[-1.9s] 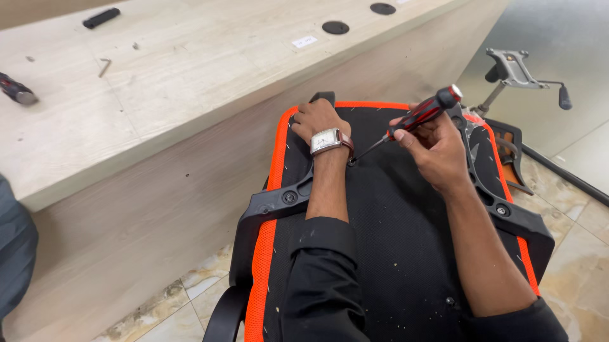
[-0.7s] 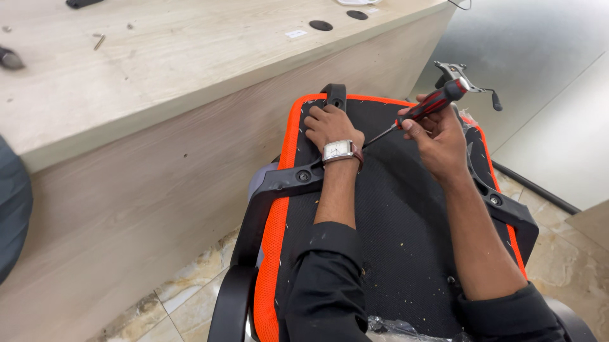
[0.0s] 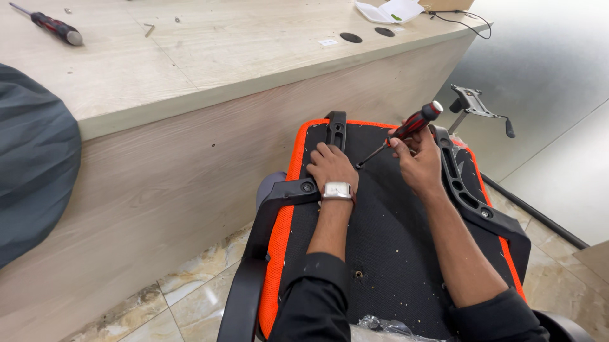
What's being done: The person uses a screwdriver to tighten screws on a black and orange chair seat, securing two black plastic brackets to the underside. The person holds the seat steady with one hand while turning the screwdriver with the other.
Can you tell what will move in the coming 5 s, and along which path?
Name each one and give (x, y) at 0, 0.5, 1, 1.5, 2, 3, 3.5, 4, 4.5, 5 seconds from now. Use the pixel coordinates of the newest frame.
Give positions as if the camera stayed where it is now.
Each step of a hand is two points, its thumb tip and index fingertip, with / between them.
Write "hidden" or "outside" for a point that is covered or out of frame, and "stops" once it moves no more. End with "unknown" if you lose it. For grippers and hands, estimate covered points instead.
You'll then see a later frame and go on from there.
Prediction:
red and black screwdriver: (407, 128) (404, 137) (401, 136) (400, 143) (395, 143) (403, 137) (390, 135) (392, 131) (382, 135) (387, 135)
left hand: (339, 160)/(323, 148) (358, 175)/(348, 158) (372, 171)/(374, 158) (366, 184)/(354, 178) (372, 176)/(359, 179) (368, 177)/(363, 174) (376, 157)/(375, 159) (366, 167)/(365, 165) (367, 166)/(369, 165) (372, 167)/(369, 167)
right hand: (392, 140)/(402, 122) (392, 148)/(401, 130) (387, 150)/(398, 132) (385, 157)/(394, 139) (380, 156)/(390, 136) (389, 148)/(397, 131) (375, 149)/(388, 125) (377, 147)/(385, 130) (376, 152)/(377, 132) (376, 151)/(382, 132)

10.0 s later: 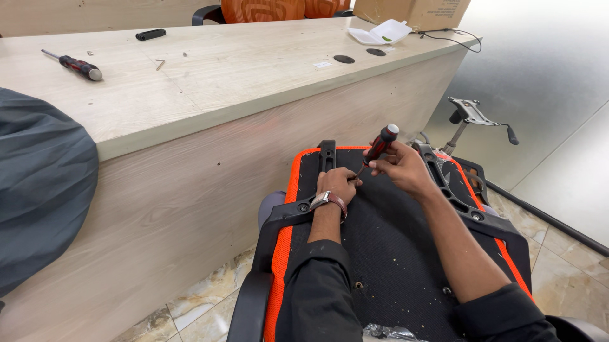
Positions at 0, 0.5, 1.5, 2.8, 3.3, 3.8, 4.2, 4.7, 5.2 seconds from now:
right hand: (372, 164)/(371, 145) (365, 166)/(366, 149) (366, 165)/(365, 145) (360, 161)/(371, 151) (359, 163)/(368, 145) (360, 163)/(369, 146) (358, 164)/(370, 147) (359, 165)/(365, 154) (363, 160)/(365, 146)

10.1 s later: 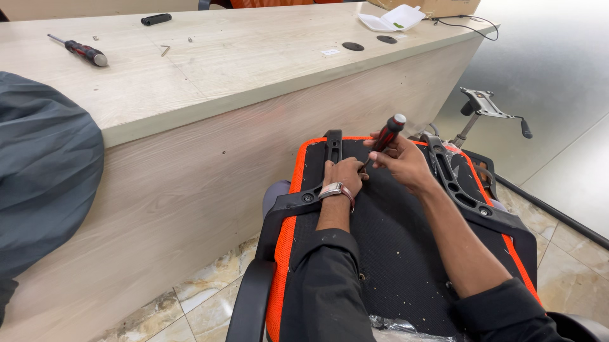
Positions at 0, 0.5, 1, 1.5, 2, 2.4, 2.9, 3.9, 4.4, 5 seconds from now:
red and black screwdriver: (383, 140) (378, 141) (375, 140) (376, 136) (383, 138) (381, 141) (471, 124) (486, 135) (483, 135) (481, 137)
left hand: (364, 173)/(363, 178) (365, 175)/(363, 176) (366, 171)/(361, 177) (368, 171)/(362, 173) (365, 173)/(364, 176) (361, 176)/(363, 172) (415, 180)/(414, 170) (433, 174)/(437, 170) stops
right hand: (372, 155)/(373, 136) (368, 157)/(369, 139) (367, 158)/(365, 144) (365, 151)/(367, 139) (370, 154)/(369, 140) (368, 154)/(370, 142) (455, 129)/(461, 119) (467, 139)/(472, 133) (463, 141)/(470, 135) (459, 145)/(466, 137)

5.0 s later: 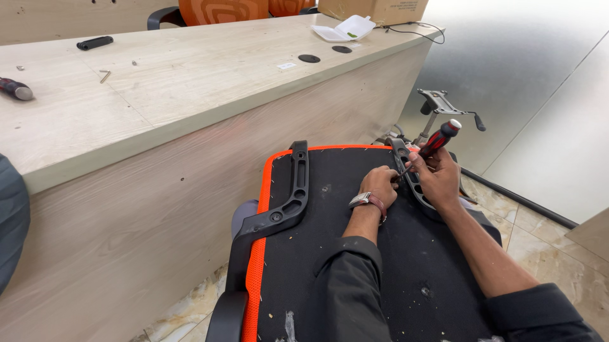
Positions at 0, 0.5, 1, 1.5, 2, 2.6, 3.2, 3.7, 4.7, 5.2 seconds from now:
red and black screwdriver: (432, 145) (433, 145) (431, 146) (420, 143) (418, 143) (412, 141) (415, 140) (425, 143) stops
right hand: (412, 155)/(419, 146) (414, 153)/(420, 147) (412, 154)/(418, 146) (398, 159)/(409, 153) (399, 156)/(406, 153) (398, 158)/(400, 151) (409, 158)/(408, 141) (414, 158)/(414, 143) stops

